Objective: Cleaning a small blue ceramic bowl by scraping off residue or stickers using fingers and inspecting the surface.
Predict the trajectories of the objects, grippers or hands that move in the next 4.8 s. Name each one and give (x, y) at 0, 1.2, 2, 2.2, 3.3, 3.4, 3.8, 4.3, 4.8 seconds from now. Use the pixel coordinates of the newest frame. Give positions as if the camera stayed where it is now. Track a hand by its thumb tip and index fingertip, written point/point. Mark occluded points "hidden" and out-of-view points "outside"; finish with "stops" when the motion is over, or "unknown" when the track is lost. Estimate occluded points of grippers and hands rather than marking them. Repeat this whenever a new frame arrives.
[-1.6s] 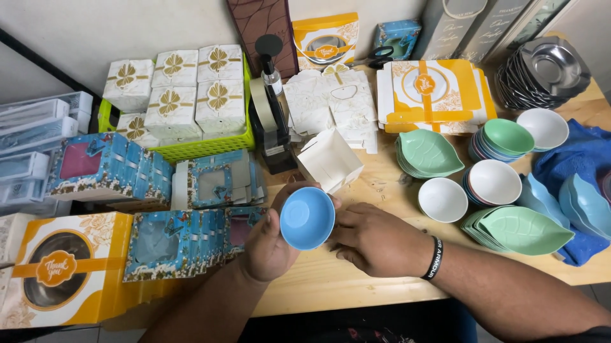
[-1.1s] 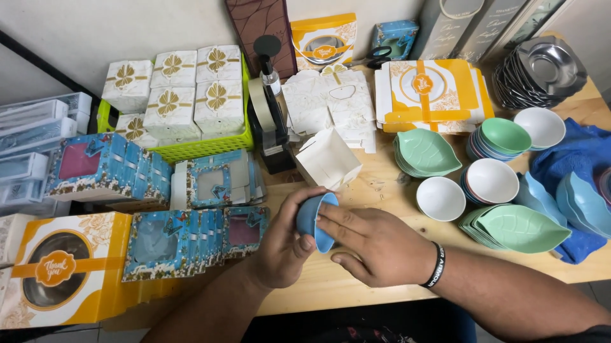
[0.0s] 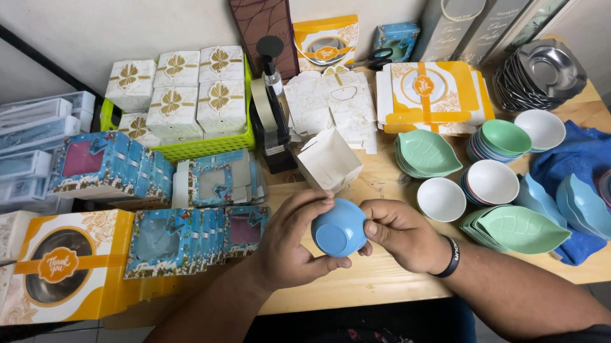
small blue bowl: (339, 228) (304, 205) (328, 225) (332, 225) (331, 226) stops
small black metal snips: hidden (355, 261) (373, 229) (378, 218) (367, 232) (367, 233) (365, 237) (363, 239) (359, 235)
left hand: (351, 266)/(330, 204) (275, 204)/(316, 186) (306, 234)/(325, 194) (318, 247)/(330, 189) (344, 259)/(333, 202) (343, 259)/(332, 203) (342, 265)/(330, 202) stops
right hand: (367, 227)/(361, 240) (353, 269)/(352, 265) (378, 232)/(373, 230) (383, 227)/(357, 207) (362, 246)/(358, 220) (362, 248)/(358, 220) (361, 251)/(357, 223) (360, 255)/(352, 232) (359, 248)/(355, 235)

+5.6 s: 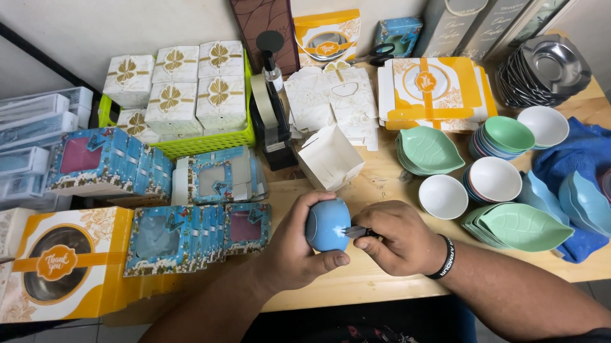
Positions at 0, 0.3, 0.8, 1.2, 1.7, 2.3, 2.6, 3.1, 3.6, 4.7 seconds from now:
small blue bowl: (328, 225) (328, 222) (331, 229) (332, 231) (332, 235) (334, 240) (334, 243) (333, 240) (334, 240) (332, 231)
small black metal snips: (360, 232) (365, 220) (365, 229) (365, 231) (366, 231) (360, 227) (366, 238) (365, 244) (363, 231) (364, 239)
left hand: (345, 259)/(332, 197) (346, 260)/(330, 192) (351, 262)/(337, 199) (348, 262)/(339, 198) (348, 268)/(341, 203) (348, 276)/(342, 205) (349, 281)/(343, 207) (345, 281)/(341, 205) (342, 282)/(342, 204) (336, 256)/(337, 204)
right hand: (359, 243)/(355, 232) (361, 232)/(361, 221) (362, 245)/(347, 202) (363, 244)/(339, 207) (365, 245)/(340, 209) (364, 237)/(340, 212) (368, 252)/(338, 215) (364, 258)/(340, 216) (366, 242)/(338, 212) (363, 250)/(340, 215)

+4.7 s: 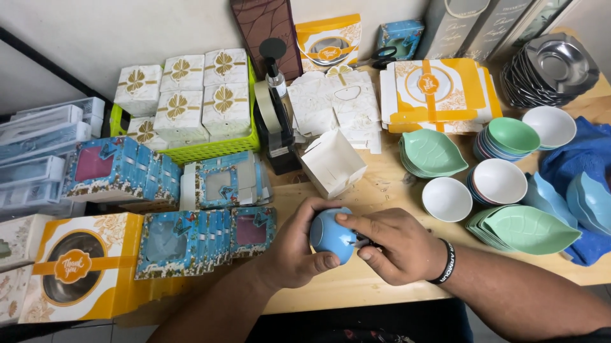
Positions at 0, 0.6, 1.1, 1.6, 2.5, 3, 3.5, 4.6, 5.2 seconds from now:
small blue bowl: (332, 234) (336, 241) (334, 237) (339, 241) (341, 245) (342, 243) (341, 244) (338, 231) (335, 229)
left hand: (336, 259)/(338, 207) (342, 269)/(342, 211) (340, 262)/(341, 207) (341, 266)/(345, 208) (341, 270)/(347, 210) (345, 269)/(348, 210) (344, 270)/(349, 212) (341, 256)/(343, 202) (333, 252)/(341, 200)

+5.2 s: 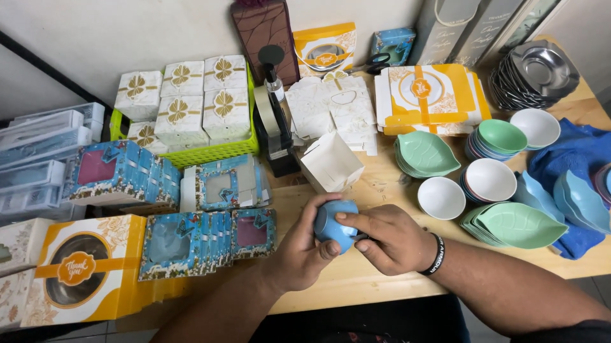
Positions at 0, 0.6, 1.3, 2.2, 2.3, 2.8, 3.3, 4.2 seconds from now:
small blue bowl: (336, 226) (342, 229) (339, 229) (338, 228) (340, 234) (339, 229) (340, 225) (323, 214)
small black metal snips: (362, 235) (368, 230) (367, 233) (366, 222) (366, 221) (365, 245) (368, 220) (384, 205)
left hand: (335, 247)/(341, 198) (347, 253)/(347, 200) (346, 258)/(341, 204) (345, 253)/(344, 203) (345, 260)/(346, 205) (344, 251)/(346, 205) (335, 239)/(344, 197) (309, 224)/(334, 197)
right hand: (361, 246)/(339, 218) (372, 238)/(348, 217) (369, 243)/(344, 217) (366, 244)/(342, 218) (370, 233)/(347, 203) (363, 255)/(339, 221) (369, 230)/(347, 200) (384, 217)/(368, 186)

